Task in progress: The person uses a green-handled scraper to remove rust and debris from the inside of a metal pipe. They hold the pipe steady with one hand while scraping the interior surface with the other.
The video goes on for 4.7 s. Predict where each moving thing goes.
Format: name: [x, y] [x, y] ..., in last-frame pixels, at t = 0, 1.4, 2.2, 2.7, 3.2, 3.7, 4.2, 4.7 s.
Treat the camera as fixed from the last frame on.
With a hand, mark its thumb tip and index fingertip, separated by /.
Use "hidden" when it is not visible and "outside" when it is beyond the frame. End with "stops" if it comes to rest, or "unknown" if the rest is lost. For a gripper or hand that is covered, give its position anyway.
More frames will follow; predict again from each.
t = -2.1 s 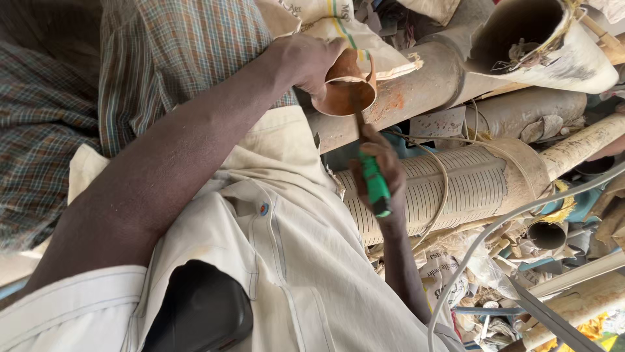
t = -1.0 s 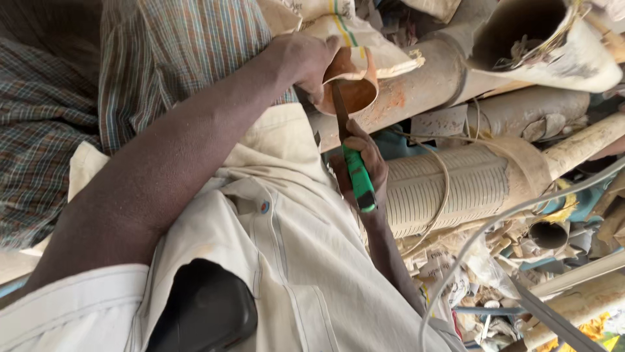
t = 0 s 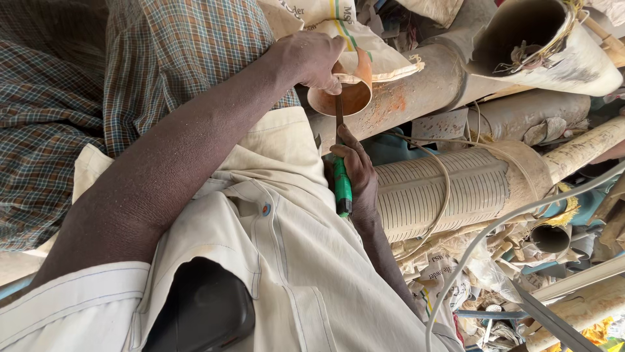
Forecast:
green-handled scraper: [341, 160] [349, 162] [367, 160] [350, 154] [351, 158] [377, 155] [346, 159] [344, 150]
left hand: [336, 95]/[330, 49] [337, 95]/[331, 47] [333, 93]/[335, 46] [331, 92]/[331, 41] [332, 93]/[330, 48] [328, 98]/[328, 50] [325, 100]/[324, 47] [323, 98]/[324, 45]
right hand: [328, 160]/[335, 150] [333, 165]/[345, 153] [350, 159]/[363, 151] [334, 154]/[347, 139] [336, 159]/[347, 148] [357, 154]/[370, 146] [331, 157]/[341, 145] [326, 155]/[336, 140]

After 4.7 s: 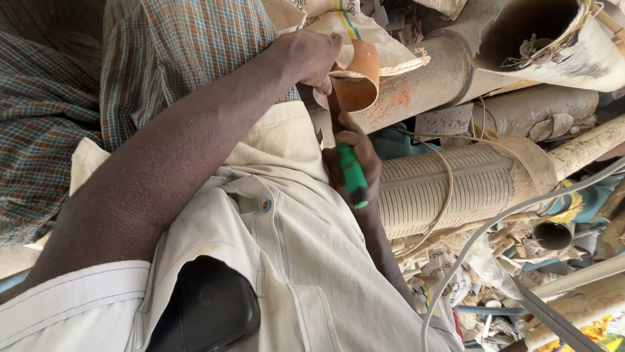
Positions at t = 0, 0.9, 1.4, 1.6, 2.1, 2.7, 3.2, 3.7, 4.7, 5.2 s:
green-handled scraper: [346, 150] [346, 159] [346, 160] [344, 158] [364, 158] [351, 154] [342, 148] [341, 148] [343, 159] [351, 155]
left hand: [324, 96]/[326, 43] [335, 95]/[351, 29] [350, 99]/[367, 33] [361, 96]/[357, 36] [357, 95]/[345, 39] [355, 89]/[340, 44] [356, 87]/[338, 41] [355, 87]/[337, 43] [359, 93]/[347, 35] [348, 91]/[334, 46]
right hand: [328, 155]/[337, 139] [335, 162]/[341, 150] [332, 162]/[337, 151] [328, 161]/[337, 149] [348, 155]/[356, 145] [357, 150]/[344, 139] [326, 156]/[334, 140] [358, 151]/[333, 138] [332, 160]/[336, 142] [330, 157]/[344, 146]

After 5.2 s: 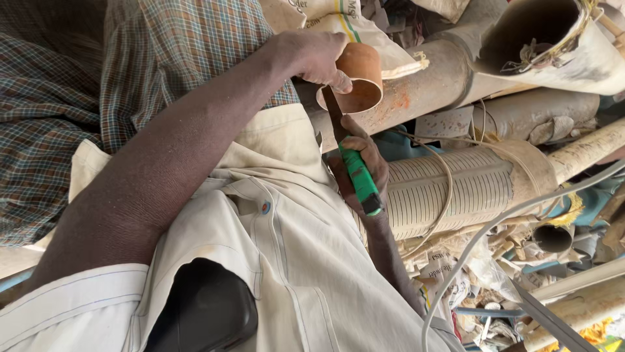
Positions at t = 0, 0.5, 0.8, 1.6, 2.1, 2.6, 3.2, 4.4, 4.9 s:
green-handled scraper: [351, 155] [367, 151] [347, 156] [368, 158] [346, 154] [336, 155] [354, 159] [343, 166] [338, 163]
left hand: [348, 91]/[333, 45] [340, 95]/[334, 41] [342, 92]/[337, 37] [351, 88]/[347, 32] [350, 87]/[342, 30] [354, 92]/[346, 36] [352, 93]/[344, 35] [348, 89]/[337, 40] [349, 91]/[338, 46]
right hand: [329, 158]/[343, 147] [353, 154]/[362, 142] [326, 157]/[338, 147] [352, 157]/[360, 144] [325, 156]/[339, 147] [325, 153]/[334, 143] [334, 160]/[346, 145] [323, 171]/[332, 157] [338, 160]/[333, 155]

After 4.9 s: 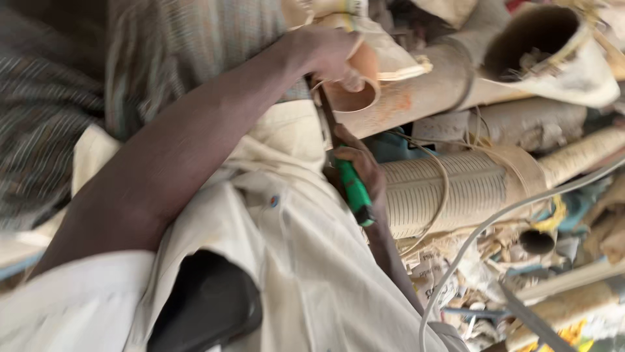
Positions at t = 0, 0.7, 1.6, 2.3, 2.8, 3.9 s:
green-handled scraper: [343, 162] [347, 155] [365, 160] [364, 160] [354, 154] [371, 148]
left hand: [355, 91]/[345, 46] [354, 95]/[342, 43] [354, 95]/[345, 38] [356, 96]/[341, 57] [349, 82]/[347, 37] [365, 88]/[334, 61]
right hand: [343, 160]/[338, 154] [344, 152]/[340, 145] [348, 162]/[359, 151] [344, 161]/[354, 149] [339, 161]/[348, 146] [359, 160]/[370, 142]

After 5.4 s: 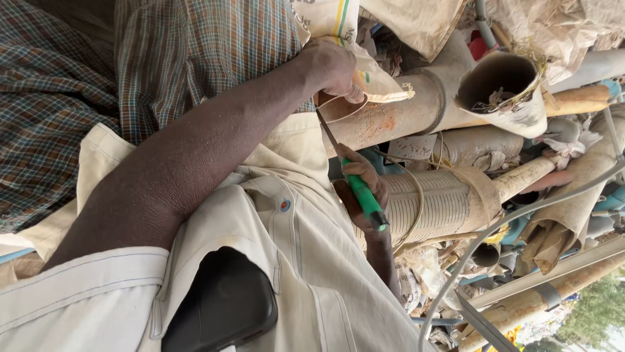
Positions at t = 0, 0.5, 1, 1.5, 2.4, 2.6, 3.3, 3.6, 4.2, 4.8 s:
green-handled scraper: [353, 176] [355, 173] [367, 174] [379, 176] [349, 176] [362, 175] [345, 188] [365, 182] stops
left hand: [357, 106]/[331, 70] [358, 107]/[342, 53] [356, 102]/[330, 78] [360, 104]/[344, 61] [353, 100]/[334, 73] [347, 100]/[332, 73] [351, 106]/[339, 65] [346, 101]/[330, 70] [350, 104]/[334, 70] [352, 106]/[341, 65]
right hand: [334, 179]/[343, 169] [340, 176]/[348, 172] [345, 174]/[355, 168] [363, 176]/[371, 170] [332, 172]/[342, 174] [351, 174]/[352, 168] [370, 225]/[364, 208] [351, 185]/[353, 174] [374, 191]/[358, 179] [369, 180]/[362, 170]

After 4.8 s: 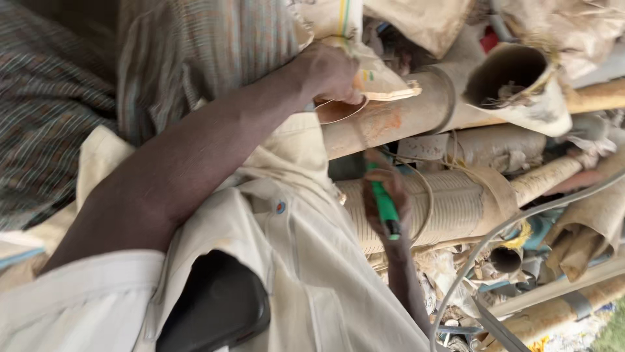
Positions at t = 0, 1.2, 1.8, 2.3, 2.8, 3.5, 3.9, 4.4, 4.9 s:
green-handled scraper: [376, 182] [374, 168] [374, 175] [376, 173] [370, 168] [379, 169] [375, 171] [369, 176] [371, 179]
left hand: [358, 103]/[347, 61] [341, 93]/[347, 59] [332, 93]/[354, 53] [340, 96]/[350, 56] [345, 97]/[349, 57] [343, 101]/[351, 59] [343, 107]/[350, 63] [336, 91]/[351, 65] [343, 108]/[349, 65]
right hand: [375, 178]/[368, 168] [358, 165]/[366, 163] [368, 195]/[371, 181] [361, 171]/[368, 170] [363, 166]/[365, 160] [364, 167]/[371, 168] [362, 173]/[368, 168] [355, 177]/[360, 173] [358, 181]/[364, 177]

